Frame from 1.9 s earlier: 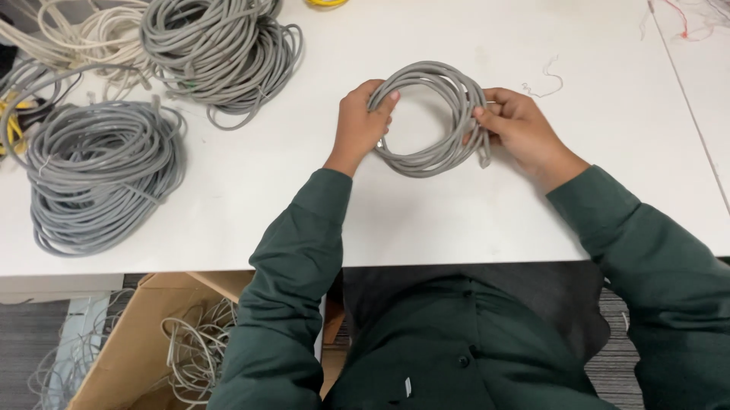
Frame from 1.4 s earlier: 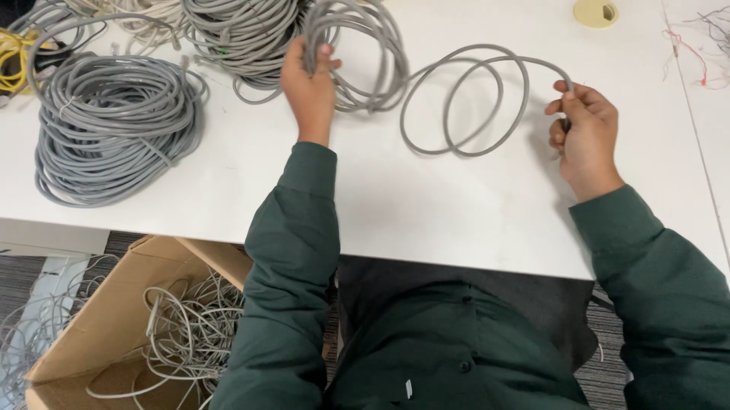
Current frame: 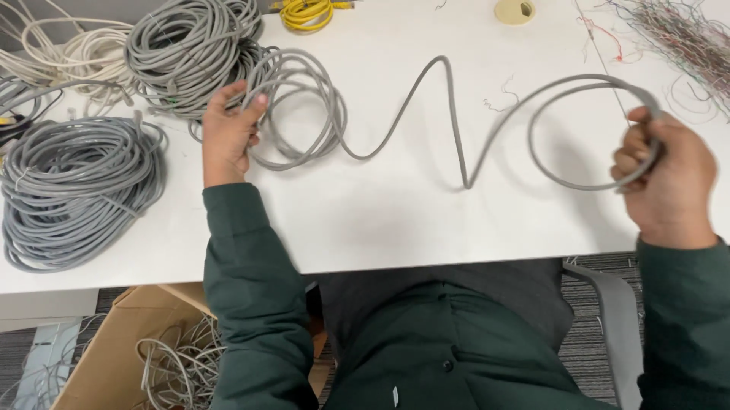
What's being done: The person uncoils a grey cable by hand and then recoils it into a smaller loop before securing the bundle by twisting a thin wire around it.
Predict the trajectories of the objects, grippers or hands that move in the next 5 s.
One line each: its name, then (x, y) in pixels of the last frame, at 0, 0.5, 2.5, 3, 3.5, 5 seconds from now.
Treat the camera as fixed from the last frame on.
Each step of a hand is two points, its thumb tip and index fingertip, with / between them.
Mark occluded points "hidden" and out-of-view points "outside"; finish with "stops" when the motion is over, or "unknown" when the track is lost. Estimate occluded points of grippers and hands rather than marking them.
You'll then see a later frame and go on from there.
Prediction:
grey network cable: (439, 120) (414, 155) (245, 133) (363, 137) (413, 142) (309, 147)
left hand: (266, 99)/(253, 89) (242, 118)/(239, 102) outside (223, 124)/(202, 115) (317, 169)/(304, 174) outside/(27, 166)
right hand: (661, 125)/(637, 129) (598, 174)/(578, 165) unknown

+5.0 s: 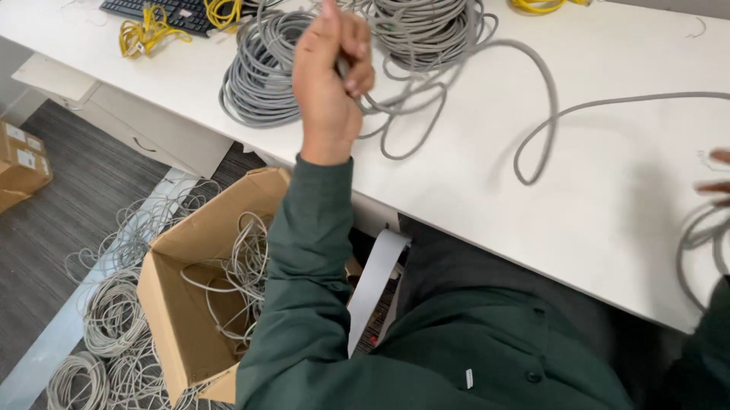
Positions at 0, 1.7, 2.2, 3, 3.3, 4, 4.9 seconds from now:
grey network cable: (542, 125) (561, 145) (588, 183) (575, 195) (624, 209) (592, 189) (605, 160)
left hand: (317, 13)/(340, 53) (340, 68)/(354, 87) (504, 256)/(513, 239) (480, 177)/(500, 166) (471, 210)/(478, 188) (402, 112)/(393, 105) (541, 112)/(545, 119)

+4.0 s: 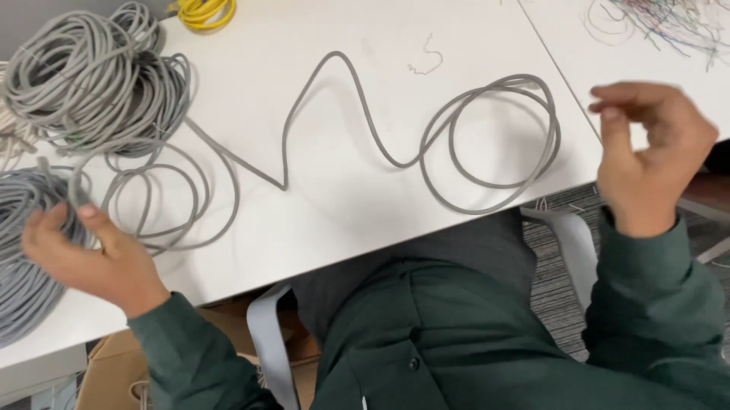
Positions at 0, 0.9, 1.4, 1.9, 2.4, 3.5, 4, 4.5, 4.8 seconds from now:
grey network cable: (342, 148) (327, 123) (355, 144) (325, 137) (339, 146) (387, 142) (388, 145) (432, 181) (429, 185)
left hand: (94, 212)/(79, 210) (244, 116)/(255, 118) (289, 104)/(296, 97) (465, 232)/(457, 166) (439, 225)/(435, 234) (454, 215)/(445, 196) (453, 268)/(463, 270) (464, 71)/(448, 65) (403, 115)/(403, 108)
right hand: (592, 111)/(586, 100) (611, 96)/(614, 103) (527, 243)/(548, 243) (500, 202)/(527, 228) (487, 208)/(487, 195) outside/(724, 246) (502, 171)/(489, 197) (580, 237)/(573, 252) (654, 169)/(615, 203)

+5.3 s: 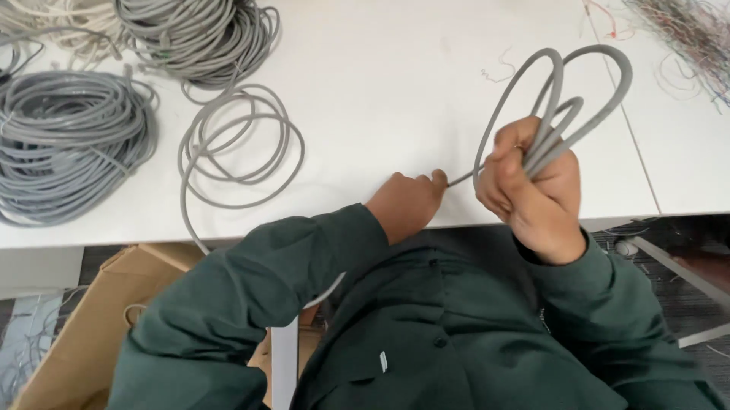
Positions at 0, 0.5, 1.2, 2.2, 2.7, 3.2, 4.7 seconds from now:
grey network cable: (502, 137) (449, 144) (422, 146) (494, 104) (492, 83) (414, 188) (406, 180)
left hand: (427, 201)/(432, 181) (350, 225)/(350, 217) (397, 71)/(395, 67) (409, 166)/(401, 161) (423, 219)/(399, 213) (394, 186)/(360, 153) (431, 162)/(443, 122)
right hand: (513, 156)/(500, 156) (428, 145)/(416, 161) (495, 123)/(469, 194) outside/(688, 56) (430, 106)/(436, 116) (421, 235)/(438, 259) (426, 227)/(440, 238)

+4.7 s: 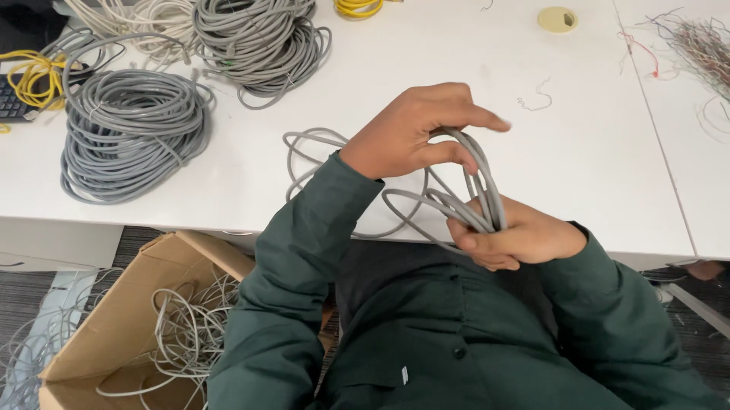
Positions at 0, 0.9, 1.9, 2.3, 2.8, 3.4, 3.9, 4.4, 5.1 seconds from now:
grey network cable: (451, 188) (472, 204) (492, 194) (507, 182) (475, 159) (471, 167) (484, 169) (499, 183) (485, 168)
left hand: (478, 172)/(493, 135) (488, 202)/(480, 180) (491, 163)/(480, 156) (491, 224)/(505, 141) (452, 136)/(450, 153) (495, 180)/(483, 165) (474, 173)/(460, 137) (475, 164)/(466, 163) (460, 176)/(460, 158)
right hand: (467, 235)/(477, 248) (533, 236)/(488, 236) (518, 202)/(532, 199) (576, 156)/(566, 167) (507, 162)/(514, 159) (494, 186)/(482, 126) (576, 132)/(548, 181) (586, 187)/(564, 219) (551, 186)/(531, 191)

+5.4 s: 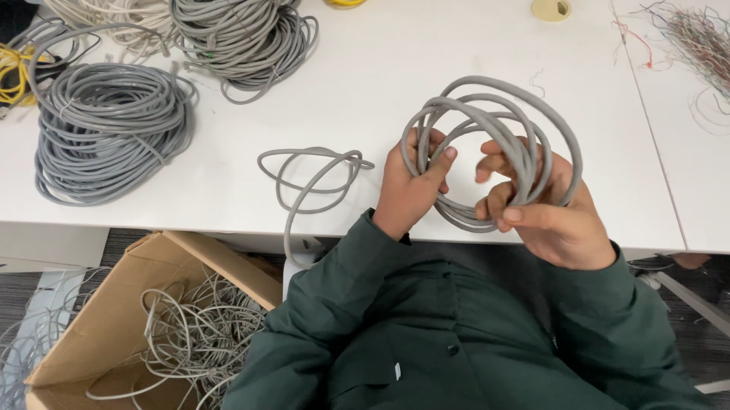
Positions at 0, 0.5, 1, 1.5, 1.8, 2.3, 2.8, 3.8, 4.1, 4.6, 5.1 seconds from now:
grey network cable: (479, 157) (477, 163) (453, 150) (467, 157) (469, 173) (459, 189) (498, 163) (445, 204) (450, 187) (547, 113) (632, 72)
left hand: (454, 155)/(448, 148) (449, 149)/(444, 158) (416, 118)/(415, 142) (432, 125)/(433, 138) (449, 137)/(434, 153) (438, 149)/(429, 157) (477, 168)/(448, 148) (461, 231)/(434, 170) (422, 113)/(419, 110) (414, 198)/(423, 175) (375, 211)/(363, 200)
right hand: (509, 207)/(494, 148) (513, 198)/(495, 200) (553, 188)/(511, 168) (584, 162)/(497, 139) (532, 191)/(481, 164) (474, 264)/(461, 222) (595, 183)/(551, 222) (467, 210)/(460, 233) (555, 199)/(512, 233) (677, 143)/(583, 170) outside/(673, 74)

